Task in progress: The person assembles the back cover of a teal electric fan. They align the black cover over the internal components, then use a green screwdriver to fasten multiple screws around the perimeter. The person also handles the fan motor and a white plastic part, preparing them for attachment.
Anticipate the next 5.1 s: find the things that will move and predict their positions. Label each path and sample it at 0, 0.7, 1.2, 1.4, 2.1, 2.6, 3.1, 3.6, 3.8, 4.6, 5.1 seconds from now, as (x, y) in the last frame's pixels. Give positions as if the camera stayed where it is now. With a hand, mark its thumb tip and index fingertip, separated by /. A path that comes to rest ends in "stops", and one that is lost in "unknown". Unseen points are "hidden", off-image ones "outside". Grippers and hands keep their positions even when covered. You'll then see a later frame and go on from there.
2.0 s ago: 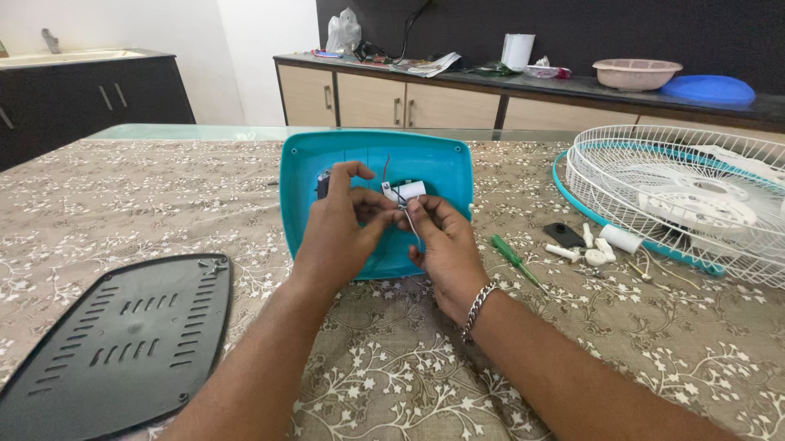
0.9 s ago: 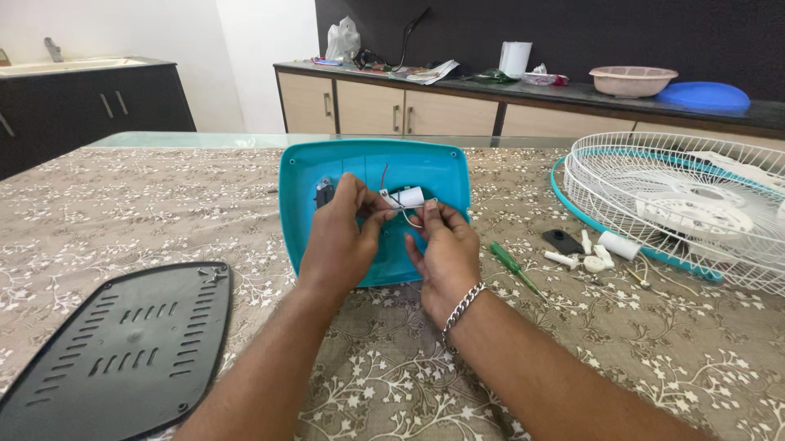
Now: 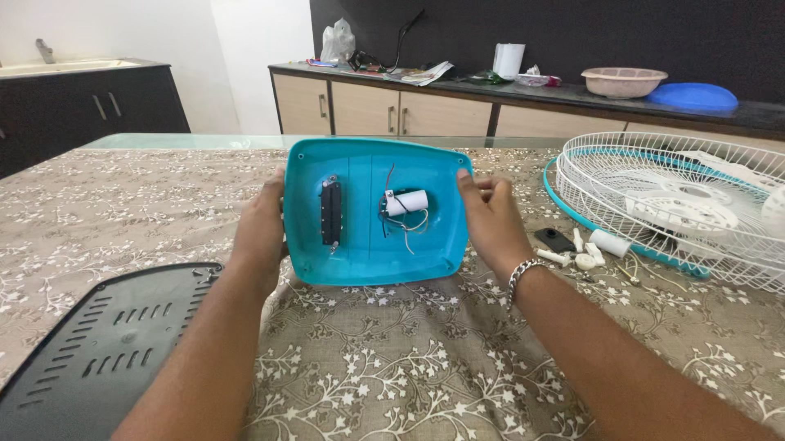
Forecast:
teal fan base with motor: (375, 213) (430, 227) (431, 222) (396, 230) (396, 226) (390, 229) (372, 208) stops
black vented cover: (123, 348) (123, 348) (123, 348) (123, 348) (130, 346) (131, 353) (175, 379) (239, 387) (244, 376) (256, 378) (263, 376)
bunch of small screws: (205, 274) (205, 274) (205, 274) (205, 274) (205, 274) (205, 274) (259, 293) (332, 316) (336, 316) (348, 315) (379, 302)
left hand: (277, 175)/(300, 187) (350, 236)/(329, 204) (342, 229)/(346, 215) (314, 212)/(318, 198) (150, 265)/(137, 256) (153, 280)/(146, 270) (236, 275)/(215, 272) (309, 290)/(283, 273) (300, 286)/(278, 266) (334, 327)/(327, 306) (396, 270)/(394, 247)
right hand: (464, 173)/(472, 192) (504, 179)/(485, 202) (508, 178)/(487, 193) (479, 181)/(465, 206) (491, 139)/(513, 153) (362, 320)/(359, 285) (334, 287)/(343, 257) (317, 349)/(317, 317) (341, 330)/(336, 322) (374, 260)/(364, 259) (408, 256)/(391, 264)

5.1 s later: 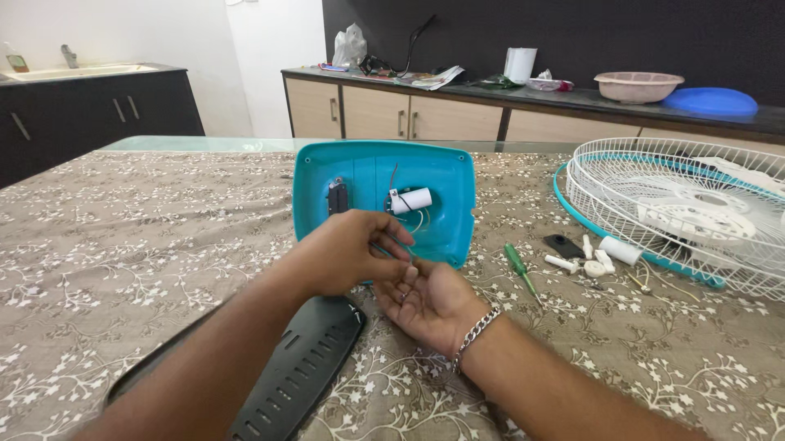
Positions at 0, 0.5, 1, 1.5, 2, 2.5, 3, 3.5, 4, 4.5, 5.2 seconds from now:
black vented cover: (276, 371) (276, 371) (276, 371) (276, 371) (276, 371) (276, 371) (276, 371) (250, 364) (245, 363) (213, 301) (406, 209)
bunch of small screws: (384, 301) (414, 289) (413, 290) (406, 294) (411, 292) (410, 296) hidden hidden hidden (559, 272) hidden
left hand: (401, 270)/(400, 247) (353, 334)/(358, 306) (351, 323)/(351, 309) (389, 274)/(393, 259) (353, 328)/(355, 301) (356, 323)/(346, 317) (362, 247)/(351, 251) (273, 299)/(249, 274) (251, 286)/(250, 283) (185, 176)/(211, 185) (294, 174)/(318, 172)
right hand: (413, 256)/(396, 264) (420, 246)/(387, 254) (430, 243)/(388, 256) (420, 248)/(383, 258) (424, 251)/(390, 257) (419, 253)/(386, 262) (408, 252)/(425, 279) (529, 259)/(547, 278) (526, 280)/(542, 281) (441, 250)/(449, 241) (492, 182)/(499, 168)

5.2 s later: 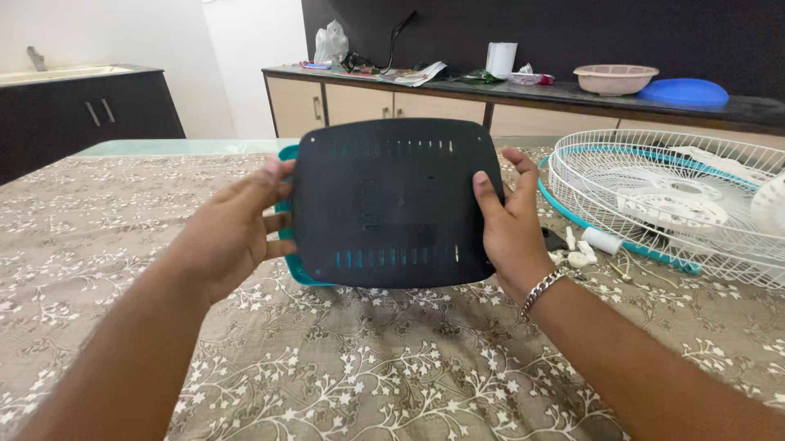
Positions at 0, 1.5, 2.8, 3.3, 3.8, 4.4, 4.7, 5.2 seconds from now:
black vented cover: (396, 203) (412, 143) (369, 211) (364, 211) (373, 210) (378, 217) stops
left hand: (280, 172)/(305, 170) (300, 173)/(276, 145) (287, 187)/(274, 175) (284, 185)/(269, 173) (288, 179)/(305, 190) (301, 151)/(307, 173) (302, 151)/(307, 176) (323, 232)/(317, 231)
right hand: (481, 176)/(488, 162) (502, 171)/(493, 157) (451, 200)/(462, 177) (444, 200)/(457, 178) (442, 177)/(442, 185) (439, 183)/(441, 187) (435, 189)/(444, 197) (426, 259)/(443, 221)

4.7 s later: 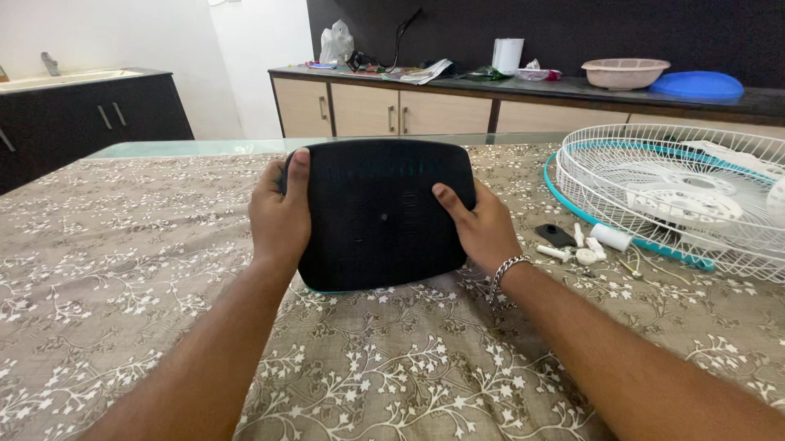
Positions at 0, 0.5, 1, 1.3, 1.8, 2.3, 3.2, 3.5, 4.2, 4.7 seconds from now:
left hand: (303, 153)/(309, 177) (326, 232)/(320, 232) (308, 184)/(292, 172) (315, 146)/(317, 148) (309, 143)/(314, 146) (342, 144)/(327, 157) (309, 154)/(307, 165) (291, 153)/(300, 165) (337, 292)/(321, 226) (325, 219)/(280, 149)
right hand: (437, 187)/(447, 196) (429, 258)/(446, 220) (435, 225)/(451, 209) (436, 228)/(454, 210) (451, 194)/(457, 189) (453, 150)/(444, 159) (447, 180)/(455, 172) (461, 154)/(452, 147) (434, 263)/(448, 194) (493, 218)/(495, 216)

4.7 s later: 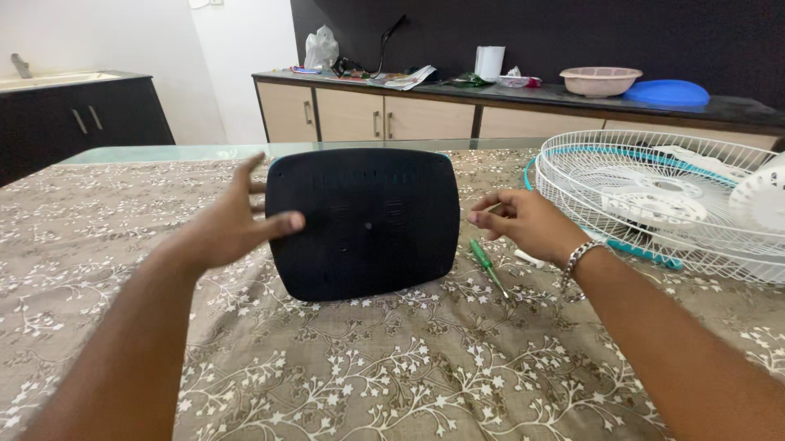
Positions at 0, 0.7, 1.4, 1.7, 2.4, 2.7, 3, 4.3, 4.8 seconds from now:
green screwdriver: (487, 265) (487, 265) (487, 265) (487, 265) (487, 265) (487, 265) (487, 265) (491, 164) (464, 174)
small silver screw: hidden hidden (452, 155) (445, 167) (439, 164) (439, 163) (436, 163) (436, 163) hidden
left hand: (307, 223)/(262, 153) (434, 183)/(435, 146) (435, 185)/(446, 152) (434, 182)/(446, 154) (429, 192)/(445, 155) (431, 191)/(446, 149) (435, 191)/(439, 156) (432, 178)/(446, 152) (437, 177)/(437, 156)
right hand: (474, 221)/(477, 220) (507, 269)/(508, 267) (459, 164)/(456, 156) (445, 176)/(447, 169) (443, 172)/(448, 164) (446, 181)/(443, 166) (470, 195)/(480, 194) (482, 168)/(502, 154) (458, 181)/(473, 163)

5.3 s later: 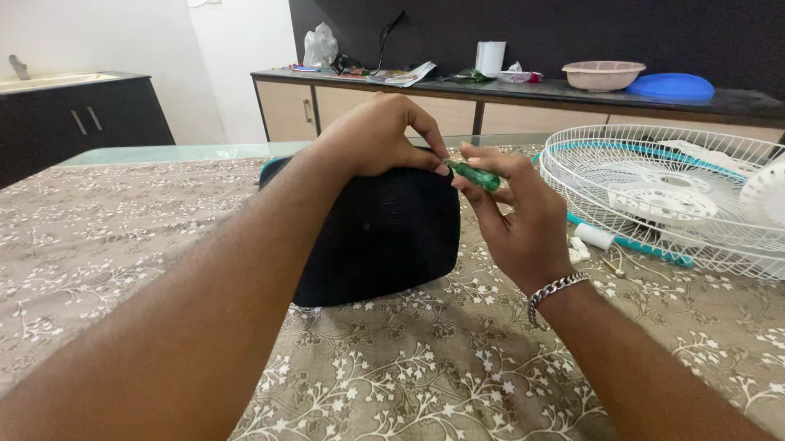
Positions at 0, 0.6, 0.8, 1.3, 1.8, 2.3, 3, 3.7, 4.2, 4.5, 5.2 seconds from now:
green screwdriver: (471, 174) (468, 165) (470, 161) (461, 163) (471, 162) (454, 164) (463, 164) (472, 165) (475, 178) (472, 162) (509, 134)
right hand: (462, 181)/(477, 160) (463, 174)/(472, 132) (466, 170)/(474, 123) (462, 175)/(465, 135) (471, 177)/(477, 135) (462, 176)/(458, 141) (458, 180)/(448, 145) (457, 170)/(454, 142) (454, 174)/(459, 158) (473, 168)/(471, 145) (512, 111)/(519, 98)

